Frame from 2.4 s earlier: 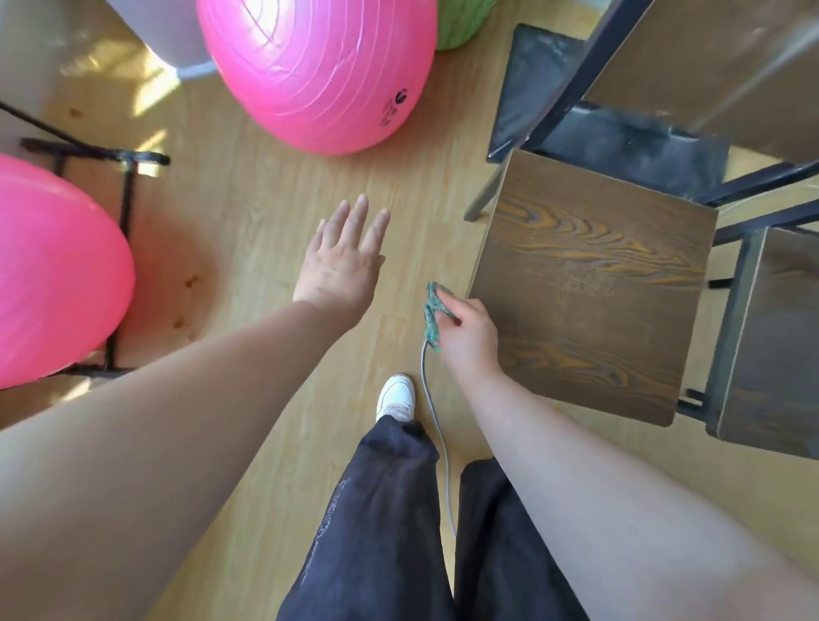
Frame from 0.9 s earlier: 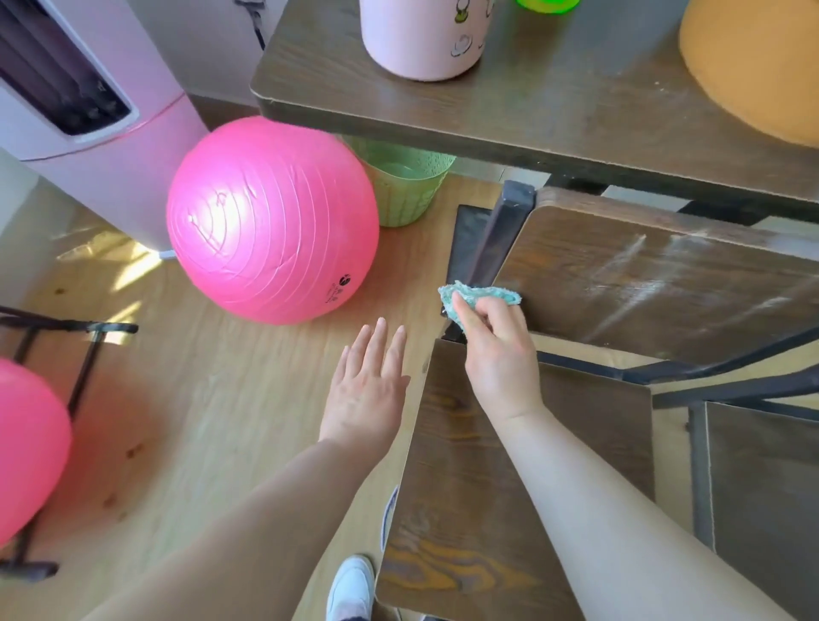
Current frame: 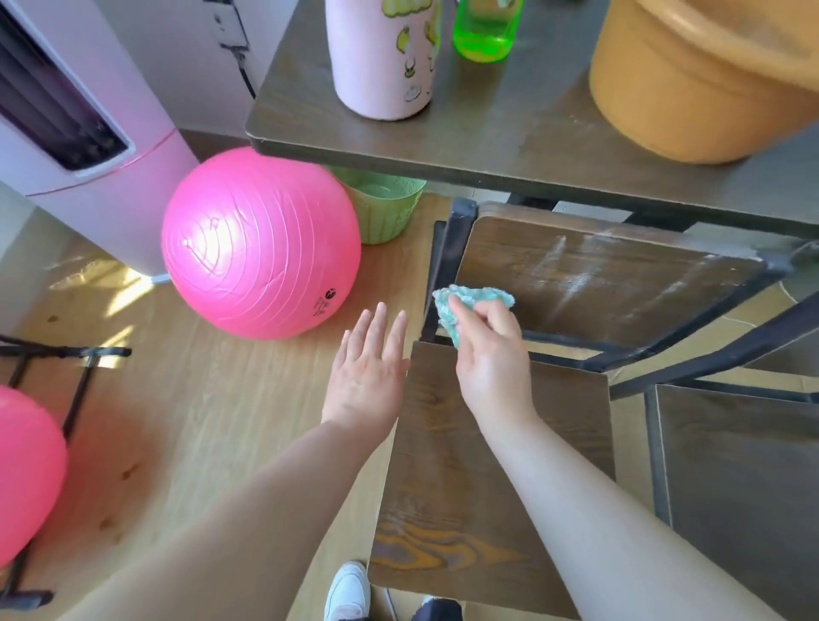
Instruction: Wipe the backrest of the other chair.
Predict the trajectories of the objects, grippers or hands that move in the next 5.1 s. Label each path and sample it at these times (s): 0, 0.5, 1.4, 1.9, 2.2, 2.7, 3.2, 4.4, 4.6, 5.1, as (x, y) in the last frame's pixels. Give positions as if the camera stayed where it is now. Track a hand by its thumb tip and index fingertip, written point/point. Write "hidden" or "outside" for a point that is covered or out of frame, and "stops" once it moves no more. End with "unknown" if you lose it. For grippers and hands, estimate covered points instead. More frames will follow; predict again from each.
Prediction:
small teal cleaning cloth: (468, 305) (526, 204) (481, 292) (473, 316) (484, 329) (628, 198) (589, 233) (613, 276) (673, 222) (588, 311)
left hand: (402, 352)/(395, 304) (431, 341)/(430, 293) (426, 373)/(424, 332) (431, 383)/(429, 341) (443, 396)/(441, 352) (476, 340)/(493, 296) (452, 337)/(476, 281) (461, 336)/(474, 282) (465, 348)/(475, 299) (479, 386)/(485, 342)
right hand: (460, 336)/(458, 298) (524, 231)/(518, 197) (478, 309)/(468, 297) (477, 337)/(465, 318) (486, 361)/(475, 329) (611, 232)/(618, 193) (572, 260)/(578, 228) (606, 300)/(605, 271) (668, 247)/(669, 212) (593, 332)/(575, 311)

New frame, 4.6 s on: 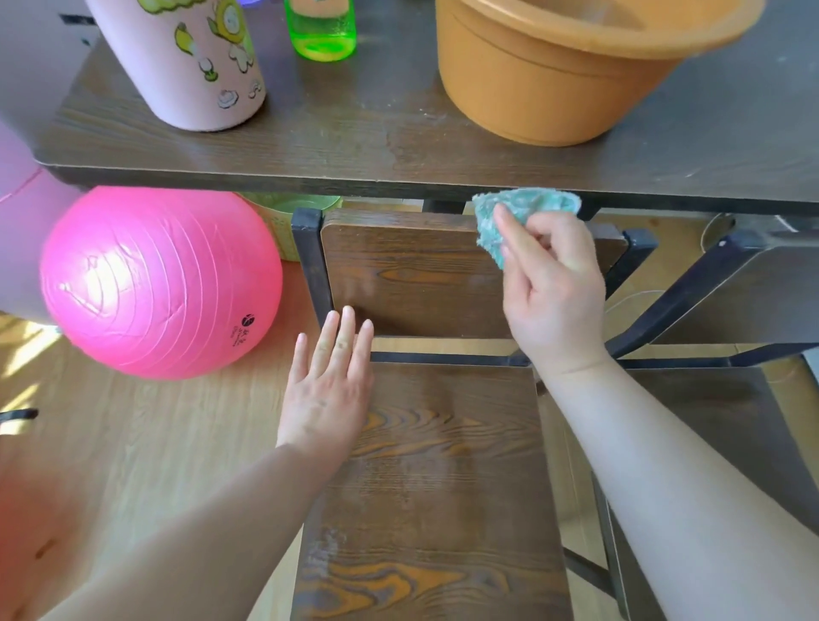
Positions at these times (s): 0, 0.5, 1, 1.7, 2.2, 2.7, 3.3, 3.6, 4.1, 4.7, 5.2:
small teal cleaning cloth: (520, 214) (483, 312) (482, 345) (606, 207) (546, 299) (516, 347) (674, 268) (633, 264) (575, 330) (524, 373) (498, 425)
left hand: (358, 370)/(357, 317) (383, 408)/(379, 360) (397, 408)/(391, 360) (440, 391)/(437, 341) (428, 394)/(427, 347) (423, 405)/(423, 359) (452, 418)/(467, 364) (467, 410)/(472, 363) (451, 414)/(455, 370) (411, 427)/(412, 384) (400, 460)/(398, 411)
right hand: (520, 240)/(513, 203) (491, 333)/(470, 314) (490, 375)/(472, 350) (605, 235)/(598, 204) (545, 318)/(534, 297) (516, 372)/(507, 345) (660, 295)/(666, 266) (625, 285)/(623, 266) (575, 341)/(567, 334) (529, 377)/(525, 365) (503, 431)/(499, 411)

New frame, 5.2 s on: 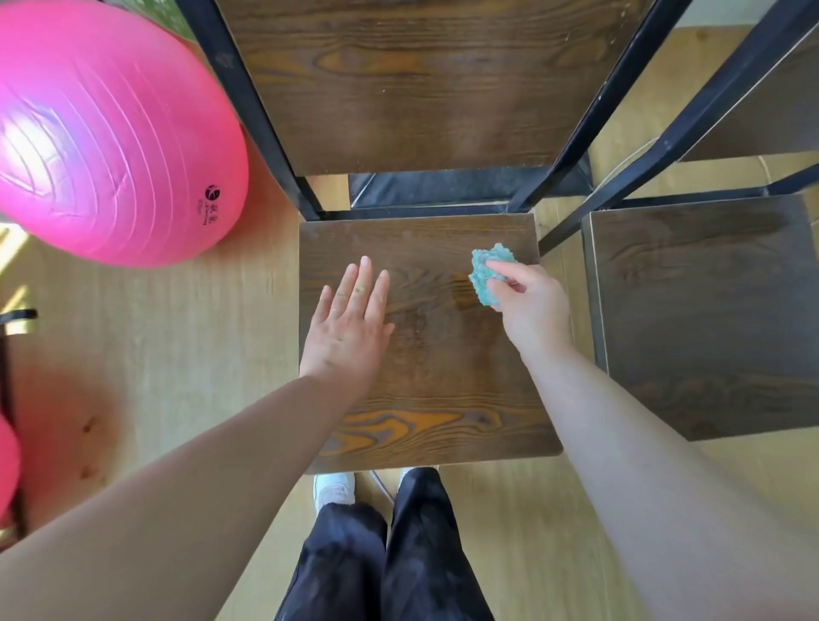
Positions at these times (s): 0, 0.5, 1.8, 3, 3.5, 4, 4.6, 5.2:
small teal cleaning cloth: (490, 273) (422, 356) (468, 365) (502, 377) (487, 369) (449, 279) (391, 362) (396, 356)
left hand: (383, 314)/(376, 264) (366, 376)/(360, 328) (394, 379)/(391, 333) (491, 360)/(481, 338) (478, 350)/(467, 346) (416, 287)/(407, 293) (345, 373)/(337, 356) (324, 360)/(310, 336)
right hand: (496, 279)/(491, 258) (425, 373)/(427, 344) (510, 379)/(510, 378) (530, 394)/(532, 389) (527, 376)/(529, 372) (497, 279)/(496, 266) (429, 359)/(415, 359) (415, 324)/(414, 300)

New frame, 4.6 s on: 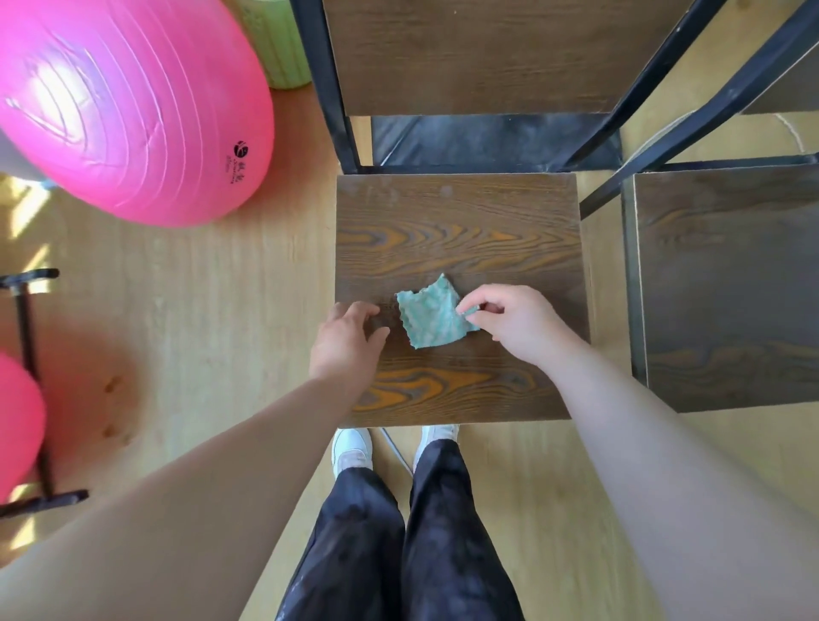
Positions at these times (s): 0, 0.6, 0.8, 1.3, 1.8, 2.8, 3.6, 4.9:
small teal cleaning cloth: (433, 314) (434, 312) (427, 313) (422, 303) (422, 313) (572, 224) (460, 181) (567, 204)
left hand: (383, 326)/(374, 310) (363, 312)/(348, 289) (359, 316)/(344, 290) (361, 330)/(346, 303) (363, 318)/(346, 293) (358, 278)/(339, 256) (338, 250)/(320, 229) (369, 255)/(357, 219)
right hand: (472, 312)/(458, 311) (455, 280)/(454, 256) (446, 303)/(450, 293) (430, 320)/(425, 293) (428, 305)/(446, 285) (588, 222)/(594, 217) (464, 186)/(477, 166) (579, 195)/(587, 187)

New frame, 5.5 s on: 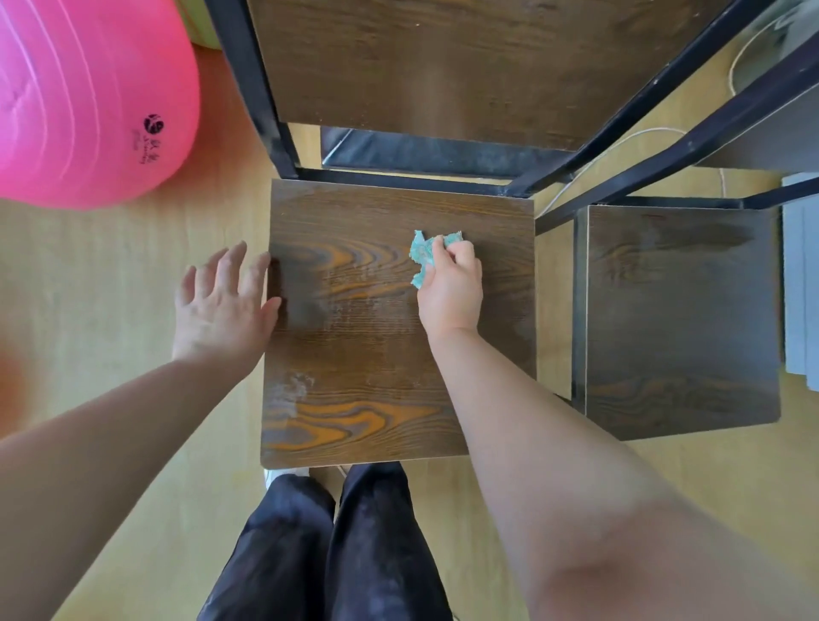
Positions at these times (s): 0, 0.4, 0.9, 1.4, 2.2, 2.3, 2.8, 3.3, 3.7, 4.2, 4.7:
small teal cleaning cloth: (431, 253) (353, 285) (296, 357) (506, 338) (327, 372) (292, 387) (282, 368) outside outside (252, 118) (286, 168)
left hand: (270, 297)/(255, 256) (226, 334)/(209, 292) (211, 380)/(196, 332) (276, 356)/(267, 310) (216, 389)/(205, 342) (205, 394)/(192, 347) (186, 372)/(163, 321) (201, 233)/(169, 160) (184, 238)/(152, 182) (195, 257)/(164, 205) (206, 288)/(181, 239)
right hand: (430, 273)/(446, 235) (353, 307)/(364, 269) (305, 365)/(304, 340) (518, 340)/(527, 324) (329, 385)/(342, 356) (297, 402)/(303, 371) (282, 372)/(290, 340) outside outside (262, 127)/(275, 124) (299, 200)/(291, 161)

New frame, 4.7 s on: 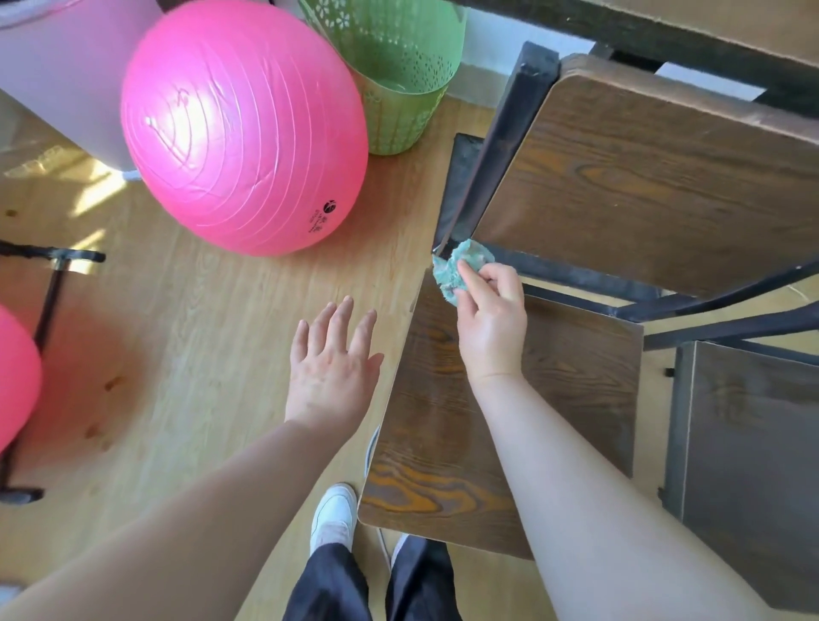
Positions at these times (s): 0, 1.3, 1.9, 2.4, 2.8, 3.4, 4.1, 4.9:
small teal cleaning cloth: (459, 269) (707, 294) (545, 258) (520, 265) (668, 147) (550, 241) (717, 249) (754, 247)
left hand: (376, 348)/(366, 306) (456, 375)/(453, 331) (394, 382)/(386, 340) (373, 386)/(365, 342) (422, 370)/(413, 326) (420, 364)/(410, 323) (521, 329)/(516, 273) (595, 313)/(615, 261)
right hand: (461, 293)/(466, 264) (720, 289)/(718, 291) (555, 253)/(551, 256) (523, 261)/(536, 256) (683, 155)/(721, 117) (548, 251)/(557, 237) (714, 282)/(741, 233) (735, 268)/(755, 233)

